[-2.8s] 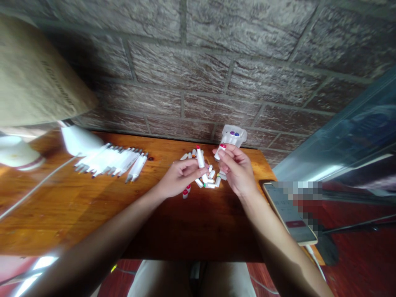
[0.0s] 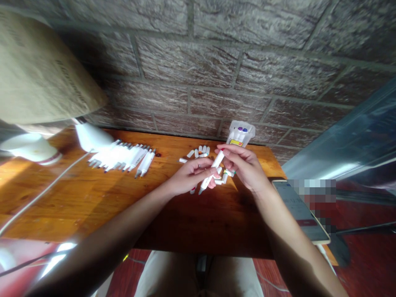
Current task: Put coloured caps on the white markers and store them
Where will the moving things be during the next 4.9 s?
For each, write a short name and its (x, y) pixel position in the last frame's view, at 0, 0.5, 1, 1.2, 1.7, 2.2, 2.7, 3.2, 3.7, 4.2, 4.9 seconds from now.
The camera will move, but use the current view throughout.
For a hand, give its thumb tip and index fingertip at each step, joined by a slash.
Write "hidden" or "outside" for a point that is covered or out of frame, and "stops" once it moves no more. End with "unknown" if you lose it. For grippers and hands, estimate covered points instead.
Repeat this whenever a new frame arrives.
white dual-tip marker with red nibs: (209, 176) (207, 175) (207, 177) (206, 175) (206, 177) (215, 175) (220, 184) (223, 186) (224, 187) (223, 185) (212, 170)
white marker cap with red end: (220, 158) (218, 159) (217, 159) (217, 158) (217, 161) (228, 165) (236, 182) (234, 185) (234, 187) (235, 185) (224, 168)
left hand: (219, 171)/(219, 174) (218, 170)/(219, 170) (217, 167)/(219, 175) (216, 165)/(216, 174) (218, 168)/(217, 178) (221, 176)/(226, 175) (224, 191)/(224, 191) (223, 190)/(226, 191) (225, 191)/(229, 190) (223, 190)/(228, 186) (214, 174)/(213, 172)
right hand: (223, 153)/(218, 148) (222, 153)/(219, 147) (221, 153)/(218, 148) (221, 154)/(218, 147) (220, 157)/(218, 151) (235, 144)/(223, 154) (240, 138)/(213, 160) (231, 144)/(208, 164) (224, 147)/(214, 171) (234, 143)/(219, 169) (223, 153)/(222, 167)

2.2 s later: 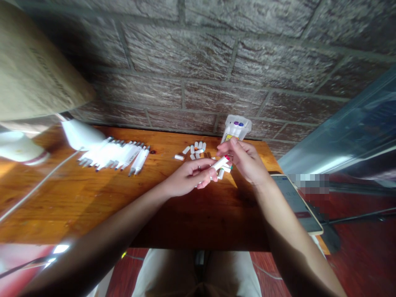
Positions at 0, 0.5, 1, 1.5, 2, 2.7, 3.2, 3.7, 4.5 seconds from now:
white dual-tip marker with red nibs: (210, 171) (215, 181) (219, 182) (219, 183) (219, 181) (207, 167) (204, 166) (208, 172) (207, 185)
white marker cap with red end: (223, 161) (232, 178) (230, 181) (229, 183) (231, 181) (219, 164) (211, 163) (221, 172) (217, 188)
left hand: (217, 172)/(222, 171) (220, 187)/(219, 187) (219, 186)/(222, 187) (220, 187)/(225, 186) (219, 186)/(224, 182) (210, 170)/(209, 168) (207, 167)/(206, 163) (208, 174)/(207, 170) (205, 180)/(202, 181)
right hand: (230, 139)/(218, 149) (235, 132)/(208, 156) (226, 139)/(203, 160) (219, 142)/(209, 167) (229, 138)/(214, 165) (218, 148)/(217, 163) (209, 158)/(213, 164) (235, 134)/(214, 152) (238, 143)/(210, 160)

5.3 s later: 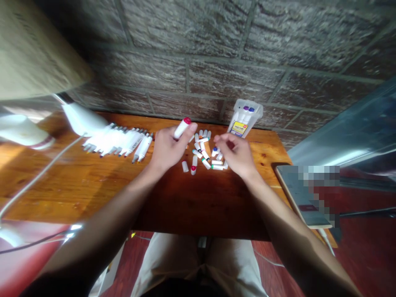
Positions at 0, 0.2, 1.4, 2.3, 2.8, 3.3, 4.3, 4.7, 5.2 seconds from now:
white dual-tip marker with red nibs: (178, 134) (163, 119) (166, 137) (168, 135) (177, 130) (180, 126) (189, 131) (191, 133) (202, 133)
white marker cap with red end: (185, 124) (161, 107) (137, 121) (145, 122) (159, 111) (158, 109) (164, 122) (166, 128) (176, 133)
white marker cap with red end: (194, 170) (194, 170) (199, 147) (192, 150) (195, 148) (202, 143) (214, 140) (216, 138) (228, 132)
left hand: (194, 125)/(178, 145) (167, 107)/(173, 136) (150, 111)/(150, 135) (162, 112)/(159, 136) (179, 119)/(178, 118) (189, 120)/(182, 116) (199, 128)/(199, 128) (201, 132)/(203, 130) (197, 125)/(205, 128)
right hand: (216, 136)/(215, 143) (202, 164)/(194, 155) (202, 149)/(198, 146) (190, 156)/(189, 155) (195, 152)/(191, 149) (205, 141)/(202, 147) (216, 134)/(211, 149) (218, 134)/(212, 139) (223, 134)/(221, 127)

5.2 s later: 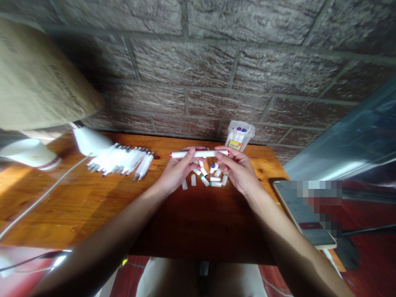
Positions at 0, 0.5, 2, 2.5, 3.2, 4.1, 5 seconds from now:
white dual-tip marker with red nibs: (199, 154) (213, 161) (221, 160) (220, 160) (221, 162) (221, 172) (236, 158)
white marker cap with red end: (176, 155) hidden (209, 176) (209, 181) (209, 187) (212, 197) (231, 181)
white marker cap with red end: (223, 153) (227, 149) (238, 138) (233, 136) (233, 139) (229, 149) (242, 134)
left hand: (195, 148)/(203, 149) (212, 173)/(215, 167) (215, 185)/(215, 181) (214, 177)/(217, 182) (214, 183)/(215, 183) (217, 194)/(215, 198) (215, 184)/(223, 172)
right hand: (218, 155)/(217, 149) (215, 161)/(212, 153) (227, 148)/(221, 142) (226, 151)/(221, 140) (231, 147)/(221, 143) (229, 147)/(220, 142) (229, 146)/(223, 144)

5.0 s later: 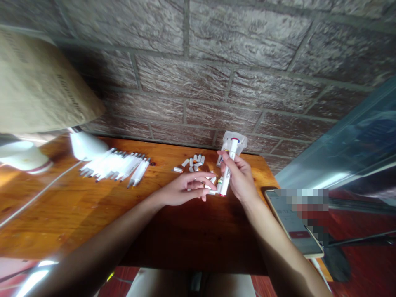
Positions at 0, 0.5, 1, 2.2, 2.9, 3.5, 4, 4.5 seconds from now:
white dual-tip marker with red nibs: (229, 167) (232, 169) (235, 176) (232, 156) (263, 115) (250, 130) (244, 136) (241, 142)
white marker cap with red end: (224, 190) (227, 191) (223, 195) (215, 172) (243, 132) hidden hidden hidden
white marker cap with red end: (235, 145) (239, 147) (250, 157) (248, 138) (291, 92) (266, 111) (249, 125) (245, 133)
left hand: (209, 192)/(216, 180) (202, 176)/(217, 175) (211, 192)/(216, 196) (207, 180)/(209, 180) (194, 161)/(196, 166) stops
right hand: (223, 156)/(218, 153) (224, 154)/(226, 172) (263, 153)/(242, 185) (236, 151)/(234, 146) (270, 108)/(274, 107) (255, 123)/(260, 113) (244, 136)/(249, 127) (241, 141)/(244, 133)

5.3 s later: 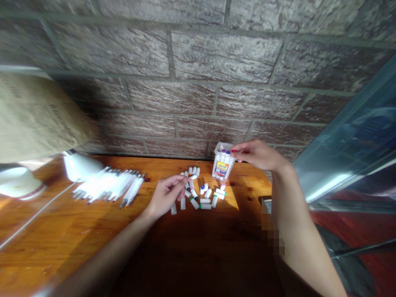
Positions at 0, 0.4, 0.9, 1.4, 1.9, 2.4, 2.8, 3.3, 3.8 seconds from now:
white dual-tip marker with grey ends: (129, 190) (129, 190) (129, 190) (129, 190) (129, 190) (129, 190) (129, 190) (133, 186) (136, 182)
left hand: (187, 179)/(190, 183) (187, 180)/(190, 183) (187, 179)/(191, 183) (187, 180)/(191, 183) (187, 179)/(189, 181) (184, 178)/(187, 175) (165, 171)/(168, 170) (145, 179)/(140, 178) (146, 182)/(143, 179)
right hand: (231, 157)/(229, 157) (230, 156)/(228, 156) (230, 156)/(228, 155) (235, 145)/(233, 149) (235, 144)/(234, 145) (210, 155)/(221, 167) (185, 192)/(188, 196) (169, 211)/(171, 210) (180, 196)/(184, 203)

